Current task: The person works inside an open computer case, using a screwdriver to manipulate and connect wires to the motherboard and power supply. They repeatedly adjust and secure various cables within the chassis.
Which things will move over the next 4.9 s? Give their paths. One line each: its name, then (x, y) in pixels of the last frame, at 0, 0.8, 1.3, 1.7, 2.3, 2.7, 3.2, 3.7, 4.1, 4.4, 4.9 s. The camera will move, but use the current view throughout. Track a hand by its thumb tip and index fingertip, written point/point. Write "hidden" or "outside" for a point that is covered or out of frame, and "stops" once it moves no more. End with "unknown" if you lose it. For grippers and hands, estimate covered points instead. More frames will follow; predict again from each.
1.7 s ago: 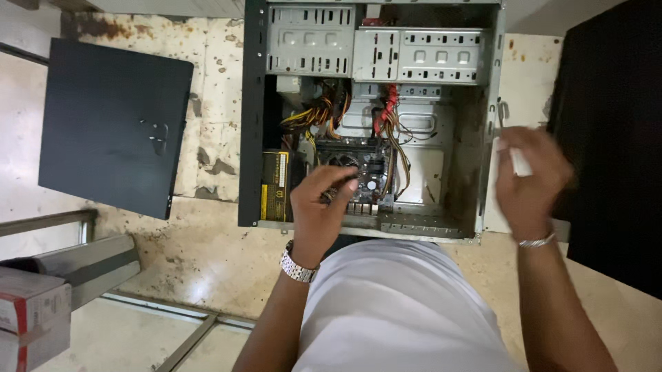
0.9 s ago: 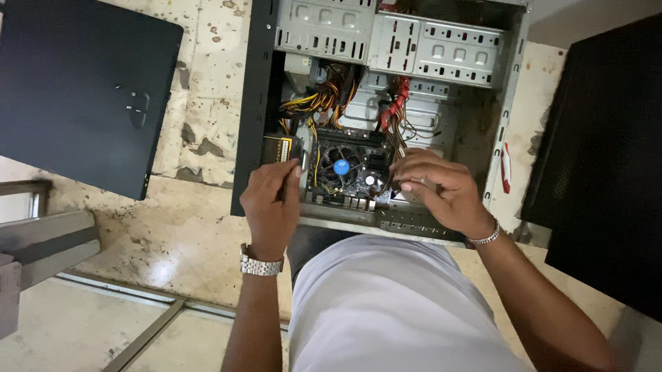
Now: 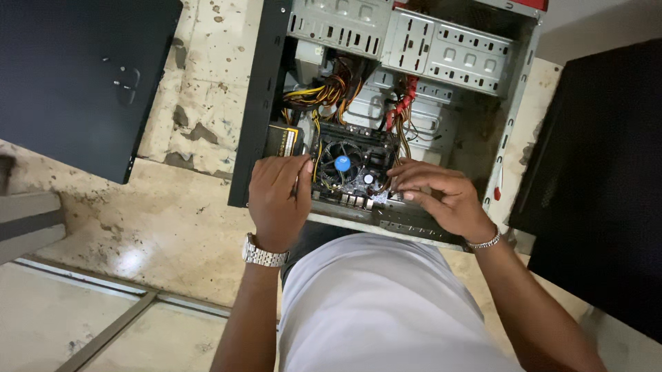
thin multicolored cable with black connector: (405, 156) (401, 141) (401, 142) (401, 142) (401, 142) (399, 143) (404, 141) (404, 145) (409, 144) (410, 144) (440, 151)
left hand: (308, 161)/(311, 156) (303, 162)/(303, 154) (309, 161)/(304, 151) (312, 162)/(305, 151) (314, 162)/(305, 151) (310, 162)/(303, 149) (312, 161)/(304, 148) (311, 162)/(305, 150) (317, 163)/(310, 151) (319, 161)/(312, 152) (324, 169)/(322, 164)
right hand: (402, 192)/(396, 187) (362, 183)/(372, 183) (359, 188)/(368, 188) (360, 186)/(369, 187) (362, 187)/(371, 187) (355, 190)/(366, 192) (367, 182)/(374, 185) (369, 177)/(369, 183) (374, 173)/(387, 181) (366, 169)/(382, 184) (464, 163)/(464, 162)

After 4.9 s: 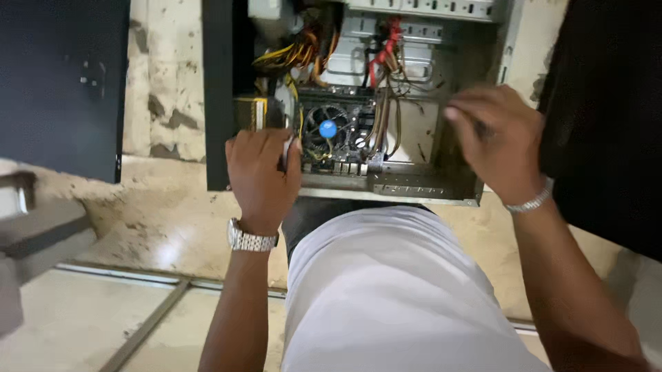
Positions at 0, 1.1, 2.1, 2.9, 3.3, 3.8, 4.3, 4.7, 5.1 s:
red and white toothbrush: hidden (522, 95) (413, 140) (406, 105) (362, 115) (357, 111) (389, 107) (350, 111) (380, 95)
thin multicolored cable with black connector: (419, 99) (401, 80) (370, 64) (360, 64) (373, 66) (359, 75) (350, 89) (351, 84) (339, 85)
left hand: (294, 139)/(292, 135) (371, 85)/(380, 71) (348, 87)/(359, 74) (336, 92)/(332, 64) (326, 105)/(316, 49) (319, 100)/(310, 40) (313, 101)/(318, 92) (308, 106)/(320, 119) (297, 94)/(310, 106)
right hand: (448, 108)/(448, 107) (527, 120)/(537, 104) (418, 160)/(417, 136) (426, 120)/(417, 100) (383, 136)/(373, 123) (372, 128)/(360, 141) (400, 123)/(390, 107) (362, 127)/(353, 136) (391, 110)/(379, 119)

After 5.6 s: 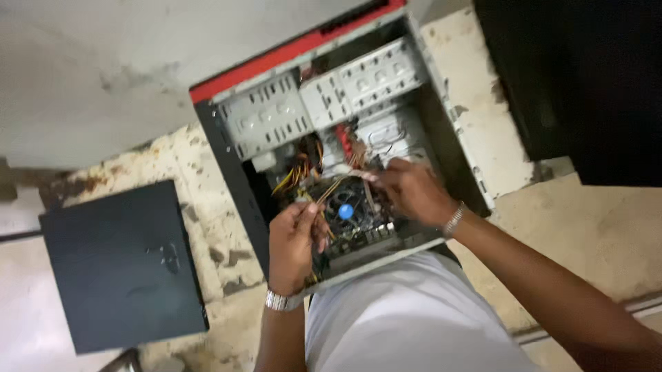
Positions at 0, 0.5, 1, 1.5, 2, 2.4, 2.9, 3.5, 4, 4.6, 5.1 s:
red and white toothbrush: (369, 177) (358, 191) (357, 198) (354, 174) (371, 179) (403, 201) (386, 217) (379, 190) (370, 185) (368, 184) (349, 182)
thin multicolored cable with black connector: (332, 188) (343, 179) (342, 190) (346, 187) (358, 182) (356, 182) (356, 182) (346, 183) (352, 171) (350, 168) (341, 175)
left hand: (312, 203)/(326, 208) (323, 216)/(324, 212) (327, 217)/(333, 215) (342, 210)/(338, 203) (352, 201)/(353, 192) (357, 210)/(356, 198) (353, 209)/(356, 200) (328, 206)/(324, 189) (326, 202)/(334, 193) (325, 198)/(323, 183) (328, 201)/(334, 204)
right hand: (377, 178)/(378, 181) (373, 184)/(362, 190) (383, 202)/(370, 204) (360, 201)/(352, 181) (368, 195)/(361, 196) (425, 223)/(414, 218) (412, 217)/(385, 207) (394, 195)/(378, 182) (387, 196)/(372, 180) (365, 197)/(363, 171) (344, 189)/(339, 176)

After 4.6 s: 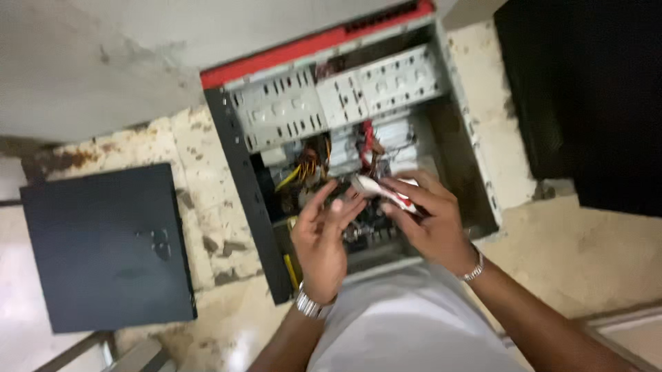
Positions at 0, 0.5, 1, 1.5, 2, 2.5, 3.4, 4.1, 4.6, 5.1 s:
red and white toothbrush: (388, 193) (368, 189) (376, 210) (375, 198) (365, 191) (512, 139) (495, 137) stops
thin multicolored cable with black connector: (367, 174) (357, 179) (364, 182) (364, 182) (359, 174) (359, 183) (361, 188) (365, 192) (373, 189) (376, 189)
left hand: (339, 202)/(337, 185) (341, 205)/(346, 208) (337, 210)/(341, 217) (337, 212)/(343, 218) (325, 215)/(333, 224) (336, 214)/(337, 218) (345, 234)/(346, 229) (350, 221)/(344, 212) (378, 232)/(369, 219) (369, 231)/(367, 220)
right hand: (381, 206)/(383, 178) (360, 195)/(357, 182) (386, 216)/(377, 211) (389, 203)/(378, 202) (381, 199)/(371, 194) (510, 150)/(518, 129) (365, 116)/(361, 110) (375, 194)/(356, 185) (377, 222)/(368, 217) (383, 219)/(374, 216)

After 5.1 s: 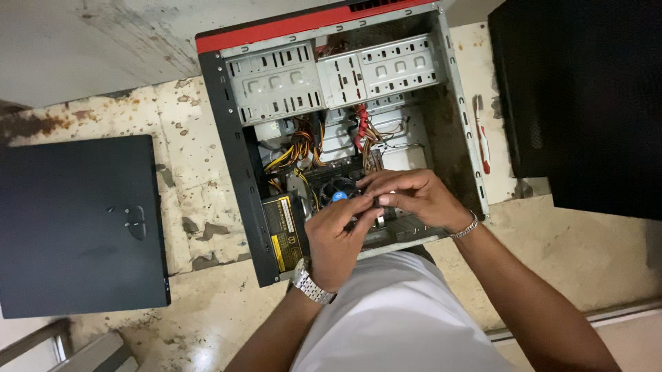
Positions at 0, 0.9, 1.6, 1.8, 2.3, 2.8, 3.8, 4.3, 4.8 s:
thin multicolored cable with black connector: (374, 168) (402, 153) (400, 159) (399, 159) (394, 162) (395, 160) (398, 158) stops
left hand: (366, 209)/(364, 199) (294, 192)/(294, 184) (293, 187)/(293, 184) (291, 187)/(293, 181) (295, 187)/(296, 181) (295, 186)/(296, 182) stops
right hand: (379, 201)/(370, 197) (408, 186)/(406, 184) (407, 187)/(410, 201) (404, 199)/(410, 210) (392, 202)/(387, 213) (391, 194)/(402, 209) (384, 190)/(399, 199) (389, 190)/(388, 191) (392, 192)/(383, 190)

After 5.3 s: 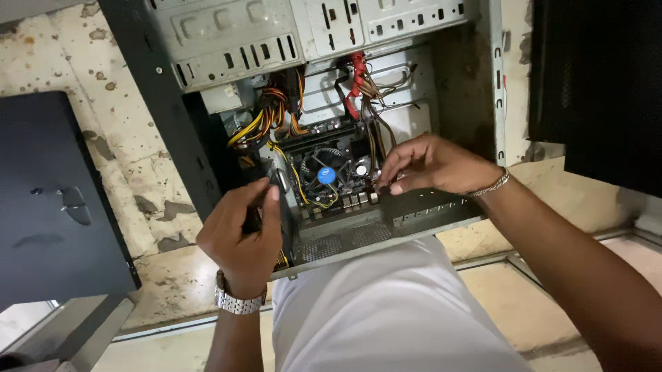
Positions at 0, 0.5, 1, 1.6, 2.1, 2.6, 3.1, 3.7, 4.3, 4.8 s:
thin multicolored cable with black connector: (388, 128) (385, 131) (391, 133) (392, 137) (411, 124) (393, 138) (397, 129) (385, 136) (373, 140) (380, 134)
left hand: (269, 184)/(268, 180) (269, 188)/(268, 180) (342, 207)/(343, 198) (358, 208)/(357, 188) (248, 180)/(245, 175) (242, 176)/(243, 170) (239, 185)/(237, 175) (235, 187)/(236, 176) (230, 195)/(228, 183) (227, 199)/(221, 184)
right hand: (389, 195)/(379, 180) (390, 196)/(379, 184) (383, 197)/(373, 191) (406, 197)/(398, 188) (406, 178)/(398, 177) (395, 185)/(384, 203) (375, 183)/(407, 193) (375, 186)/(369, 193) (357, 179)/(389, 199) (372, 176)/(398, 193)

